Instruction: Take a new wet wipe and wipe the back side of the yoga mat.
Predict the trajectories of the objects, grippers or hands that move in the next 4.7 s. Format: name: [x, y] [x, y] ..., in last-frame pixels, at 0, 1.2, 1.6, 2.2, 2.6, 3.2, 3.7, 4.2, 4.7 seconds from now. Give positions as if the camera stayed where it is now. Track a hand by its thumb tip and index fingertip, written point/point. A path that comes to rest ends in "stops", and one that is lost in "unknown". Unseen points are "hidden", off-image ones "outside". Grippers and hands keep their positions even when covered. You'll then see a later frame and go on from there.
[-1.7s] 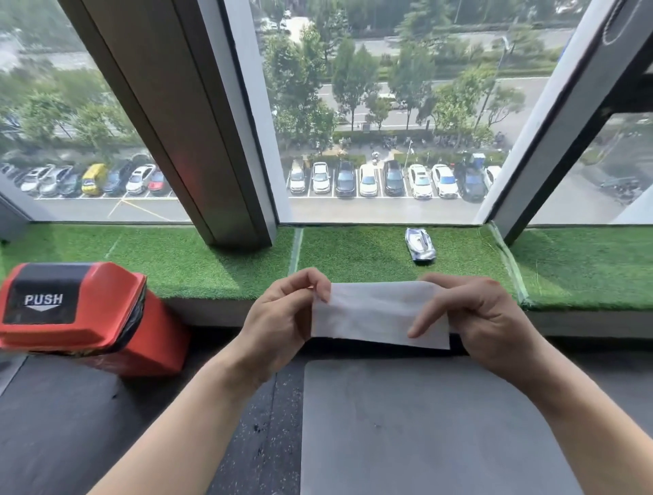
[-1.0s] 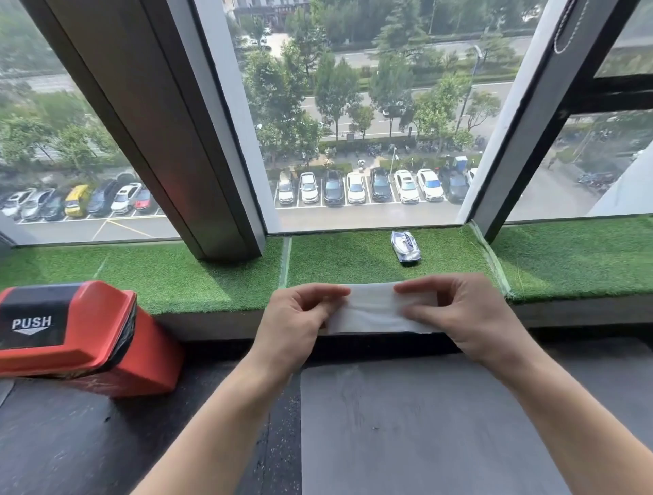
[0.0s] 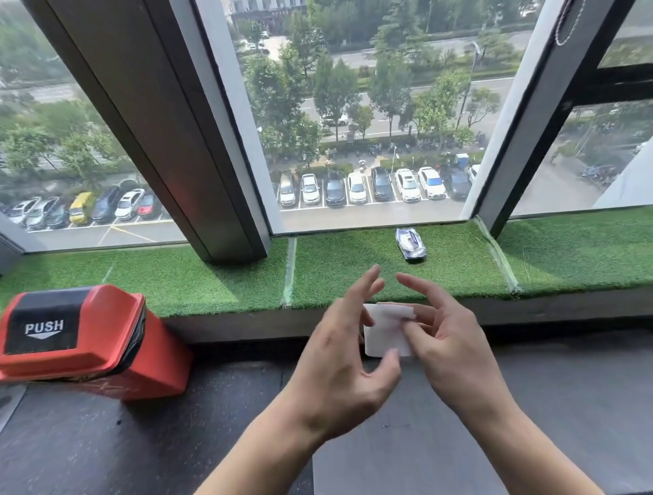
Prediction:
white wet wipe: [389, 329] [318, 382] [319, 363] [322, 399] [321, 394] [319, 415] [315, 424] [323, 460] outside
left hand: [394, 347]/[377, 266] [316, 381]/[319, 380] [316, 365]/[319, 361] [318, 400]/[323, 395] [323, 401]/[325, 395] [318, 422]/[322, 415] [311, 430]/[316, 421] [317, 461]/[324, 454] outside/[329, 493]
right hand: [403, 321]/[395, 275] [332, 378]/[338, 360] [326, 404]/[327, 367] [325, 408]/[328, 373] [332, 437]/[333, 397] [330, 458]/[333, 415] [331, 471]/[333, 427] [327, 485]/[331, 439] outside/[329, 461]

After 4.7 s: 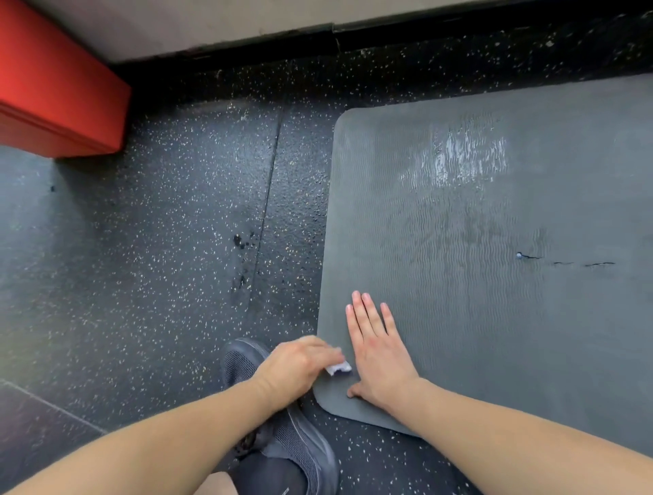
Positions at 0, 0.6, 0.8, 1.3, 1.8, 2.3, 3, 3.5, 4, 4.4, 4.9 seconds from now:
white wet wipe: [338, 365] [344, 405] [329, 250] [383, 111] [358, 128] [387, 221] [393, 276] [393, 346] [392, 370] [390, 384] [387, 367]
left hand: [321, 359]/[342, 359] [347, 406]/[347, 409] [333, 251]/[333, 243] [382, 114]/[383, 117] [357, 120]/[358, 124] [387, 223]/[384, 223] [388, 276]/[390, 275] [381, 342]/[391, 346] [380, 370]/[389, 372] [382, 383]/[388, 382] [387, 363]/[397, 365]
right hand: [341, 386]/[354, 300] [341, 403]/[355, 329] [377, 256]/[385, 199] [409, 213]/[419, 123] [398, 229]/[422, 148] [395, 253]/[423, 170] [391, 296]/[415, 209] [391, 367]/[411, 275] [401, 419]/[411, 332] [397, 437]/[404, 357] [401, 390]/[382, 343]

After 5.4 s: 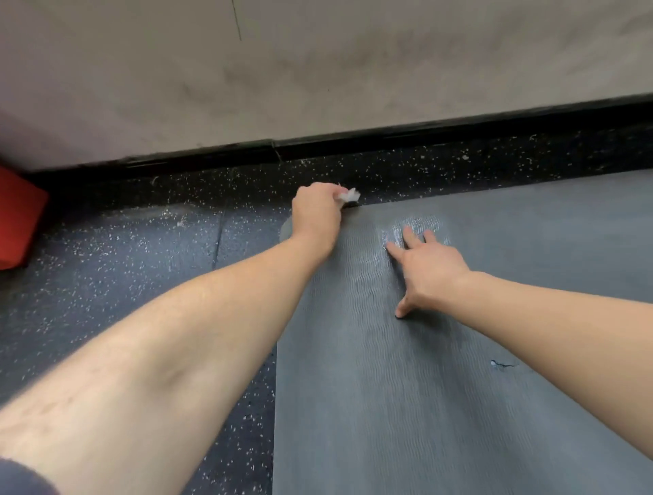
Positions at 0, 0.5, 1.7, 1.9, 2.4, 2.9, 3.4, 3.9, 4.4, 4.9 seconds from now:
white wet wipe: [348, 196] [364, 263] [396, 411] [389, 399] outside outside outside [339, 195] [388, 249] [392, 282]
left hand: [334, 200]/[347, 194] [348, 269]/[361, 261] [375, 413]/[395, 414] [379, 397]/[394, 392] outside outside outside [343, 191]/[344, 205] [380, 256]/[389, 257] [386, 290]/[396, 287]
right hand: [390, 316]/[387, 237] [386, 315]/[385, 232] [415, 455]/[405, 329] [415, 461]/[409, 339] outside/[422, 403] outside outside/[419, 492] [441, 336]/[422, 231] [444, 333]/[423, 231] [459, 422]/[452, 296]

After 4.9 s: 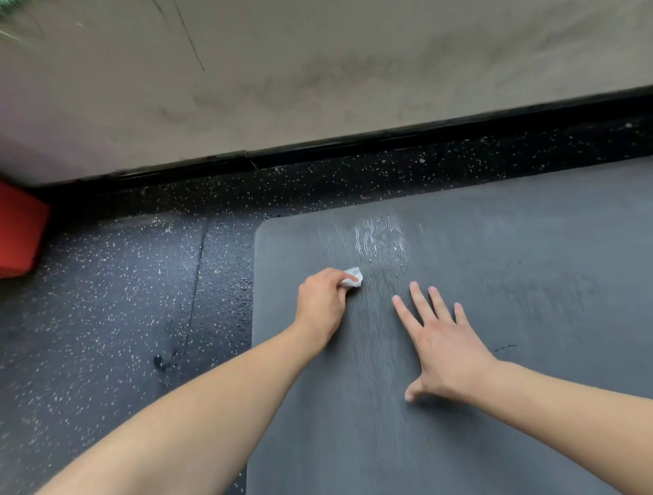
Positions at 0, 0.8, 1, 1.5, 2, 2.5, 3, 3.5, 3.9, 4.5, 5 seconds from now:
white wet wipe: [351, 278] [393, 449] [394, 464] outside [386, 478] [348, 204] [377, 278] [396, 333] [366, 286] [391, 383] outside
left hand: [346, 285]/[354, 283] [379, 456]/[396, 458] [382, 465]/[397, 467] outside [389, 476]/[398, 476] [348, 204]/[353, 208] [372, 278]/[379, 279] [382, 341]/[398, 340] [372, 289]/[372, 300] [381, 381]/[392, 375] outside
right hand: [400, 397]/[398, 289] [408, 489]/[415, 370] outside/[410, 392] outside/[402, 474] [418, 472]/[391, 424] [434, 355]/[413, 256] [434, 356]/[410, 254] [436, 361]/[413, 258] [490, 453]/[455, 325] outside/[473, 391] outside/[464, 456]

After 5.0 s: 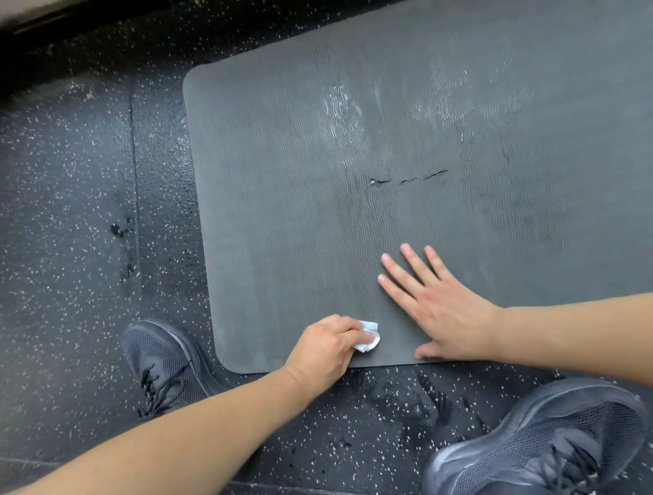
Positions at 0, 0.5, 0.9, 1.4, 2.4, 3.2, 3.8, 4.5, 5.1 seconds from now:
white wet wipe: [366, 337] [370, 341] [276, 65] [351, 91] [355, 200] [389, 322] [331, 149] [381, 122] [385, 149]
left hand: [353, 339]/[370, 341] [356, 337]/[373, 339] [284, 60]/[286, 72] [340, 101]/[353, 100] [359, 201]/[365, 197] [376, 321]/[392, 323] [343, 144]/[343, 146] [369, 122]/[385, 125] [366, 157]/[388, 150]
right hand: [409, 352]/[388, 265] [387, 340]/[360, 299] [399, 192]/[393, 81] [414, 193]/[401, 89] [406, 268]/[403, 165] [434, 359]/[411, 289] [413, 197]/[412, 107] [433, 178]/[418, 74] [433, 181]/[416, 74]

